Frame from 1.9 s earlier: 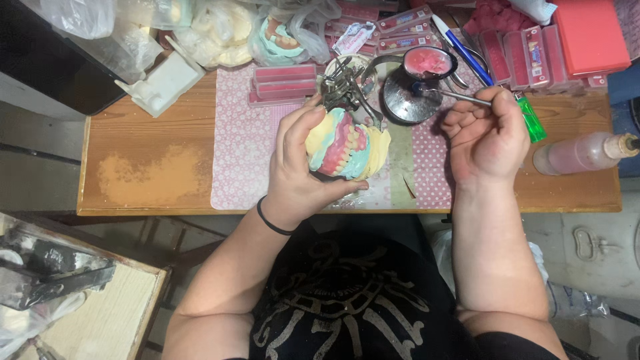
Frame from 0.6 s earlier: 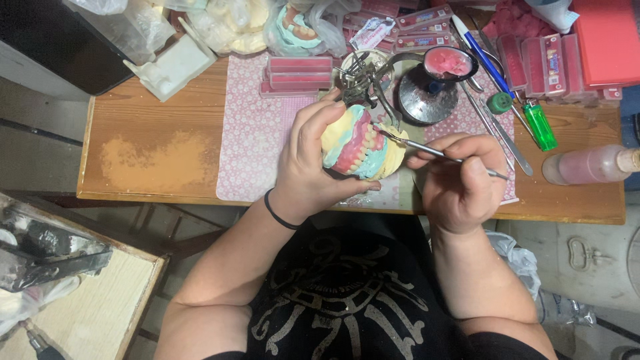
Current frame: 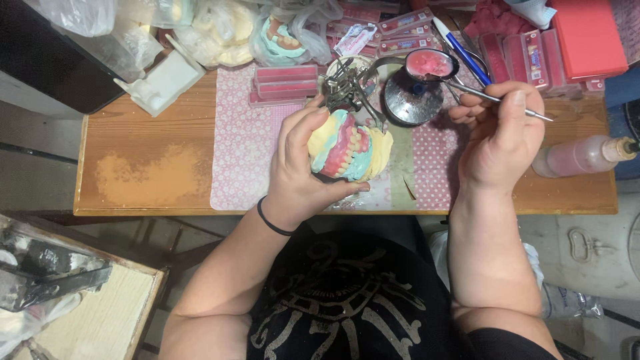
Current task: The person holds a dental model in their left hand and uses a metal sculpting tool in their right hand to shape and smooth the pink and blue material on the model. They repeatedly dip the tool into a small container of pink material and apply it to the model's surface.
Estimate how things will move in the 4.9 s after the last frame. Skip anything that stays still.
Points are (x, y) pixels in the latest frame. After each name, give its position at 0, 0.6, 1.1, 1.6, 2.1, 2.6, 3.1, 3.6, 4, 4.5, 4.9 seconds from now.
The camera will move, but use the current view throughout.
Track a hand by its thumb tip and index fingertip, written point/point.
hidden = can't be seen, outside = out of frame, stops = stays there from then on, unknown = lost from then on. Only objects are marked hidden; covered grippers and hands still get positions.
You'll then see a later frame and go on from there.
metal sculpting tool: (492, 99) (483, 101) (428, 157) (423, 152) (422, 167) (427, 180) (501, 119) (491, 101) (489, 100) (434, 162) (426, 160)
right hand: (518, 91)/(494, 92) (516, 99)/(492, 99) (456, 158)/(435, 155) (447, 161)/(430, 151) (438, 181)/(419, 165) (443, 194)/(425, 179) (522, 119)/(505, 114) (518, 95)/(494, 94) (519, 98)/(495, 96) (457, 169)/(436, 161) (444, 173)/(429, 160)

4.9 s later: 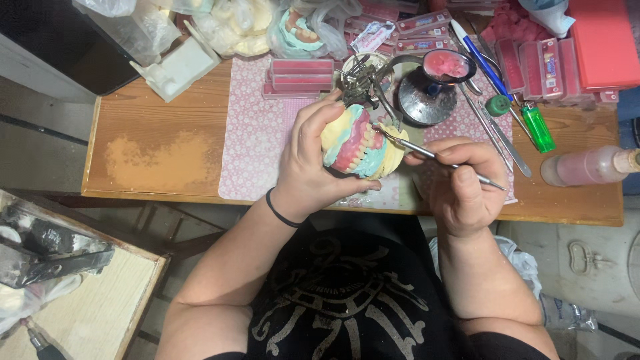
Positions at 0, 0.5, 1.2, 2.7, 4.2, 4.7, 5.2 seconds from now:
metal sculpting tool: (440, 159) (437, 176) (426, 199) (444, 159) stops
right hand: (458, 172)/(443, 159) (452, 194)/(437, 178) (433, 220)/(421, 198) (472, 164)/(450, 157) (459, 163)/(442, 155) (461, 169)/(446, 157) (462, 170)/(447, 158)

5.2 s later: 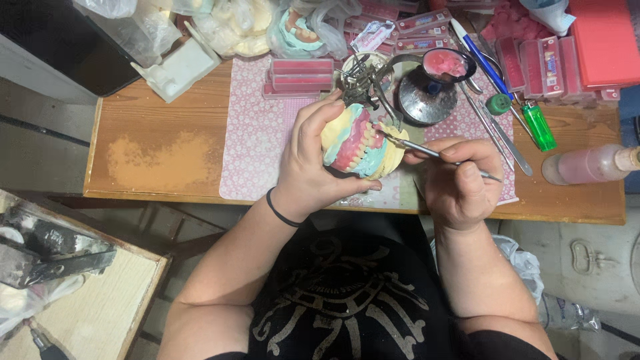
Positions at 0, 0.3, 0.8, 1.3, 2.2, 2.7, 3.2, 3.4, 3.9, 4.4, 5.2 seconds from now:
metal sculpting tool: (440, 156) (518, 105) (505, 103) (441, 154) (445, 151) (452, 168) (444, 185) (441, 186) (510, 107) (514, 114) (488, 176)
round metal spirit burner: (426, 98) (426, 98) (426, 98) (426, 98) (426, 98) (426, 98) (426, 98) (426, 98) (426, 98) (426, 98) (423, 122)
right hand: (462, 168)/(447, 157) (551, 102)/(523, 99) (534, 100)/(510, 97) (471, 159)/(450, 153) (476, 160)/(452, 149) (479, 182)/(454, 168) (469, 206)/(443, 185) (463, 205)/(442, 188) (529, 107)/(517, 105) (548, 90)/(532, 101) (513, 152)/(498, 162)

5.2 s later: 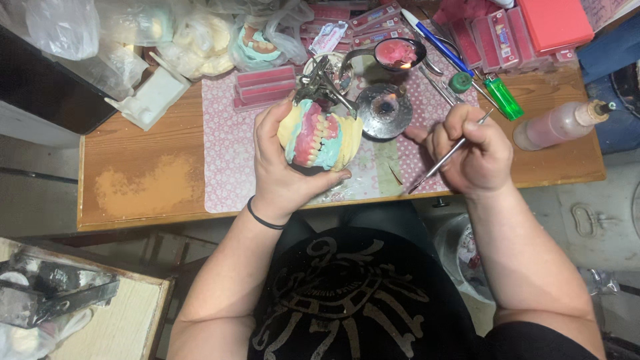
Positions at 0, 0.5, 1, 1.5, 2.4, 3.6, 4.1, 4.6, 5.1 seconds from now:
dental model on metal articulator: (320, 133) (309, 130) (298, 127) (277, 134) (297, 136) (329, 137) stops
metal sculpting tool: (450, 152) (477, 109) (481, 108) (450, 107) (454, 100) (414, 133) (461, 85) (454, 74) (419, 125)
left hand: (348, 172)/(285, 104) (340, 167)/(267, 104) (323, 165)/(254, 110) (261, 155)/(238, 101) (265, 135)/(300, 120) (288, 114)/(317, 101) stops
right hand: (468, 125)/(457, 137) (502, 108)/(480, 102) (489, 104)/(482, 104) (462, 105)/(453, 100) (482, 94)/(460, 93) (451, 121)/(430, 126) (487, 80)/(468, 79) (474, 67)/(460, 71) (451, 118)/(430, 119)

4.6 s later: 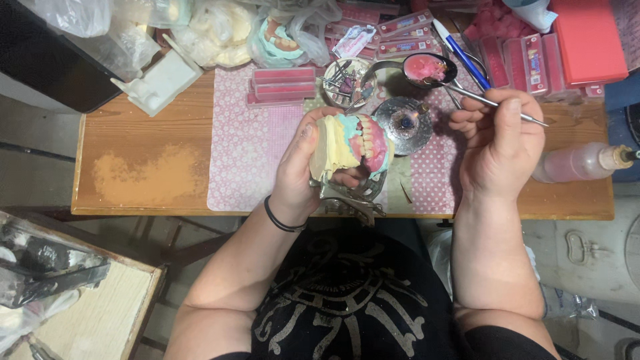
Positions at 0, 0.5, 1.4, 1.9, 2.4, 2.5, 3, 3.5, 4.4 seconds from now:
metal sculpting tool: (487, 101) (443, 148) (462, 123) (462, 125) (464, 126) (470, 124) (484, 104) (439, 150) (434, 160)
right hand: (511, 98)/(493, 97) (478, 148)/(455, 144) (489, 116)/(468, 118) (488, 118)/(467, 119) (491, 119)/(470, 120) (503, 118)/(477, 117) (504, 97)/(488, 97) (478, 146)/(451, 146) (460, 163)/(439, 159)

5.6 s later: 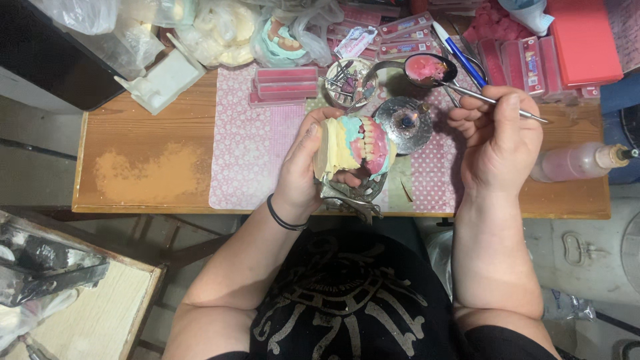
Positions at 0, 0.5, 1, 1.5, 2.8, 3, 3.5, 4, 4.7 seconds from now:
metal sculpting tool: (490, 101) (449, 142) (434, 152) (438, 155) (489, 102) (485, 101) (434, 153) (437, 153) (445, 158)
right hand: (511, 94)/(489, 94) (490, 140)/(458, 137) (464, 152)/(440, 149) (473, 154)/(444, 151) (512, 96)/(492, 95) (506, 95)/(488, 95) (465, 150)/(441, 151) (468, 153)/(444, 150) (473, 156)/(450, 154)

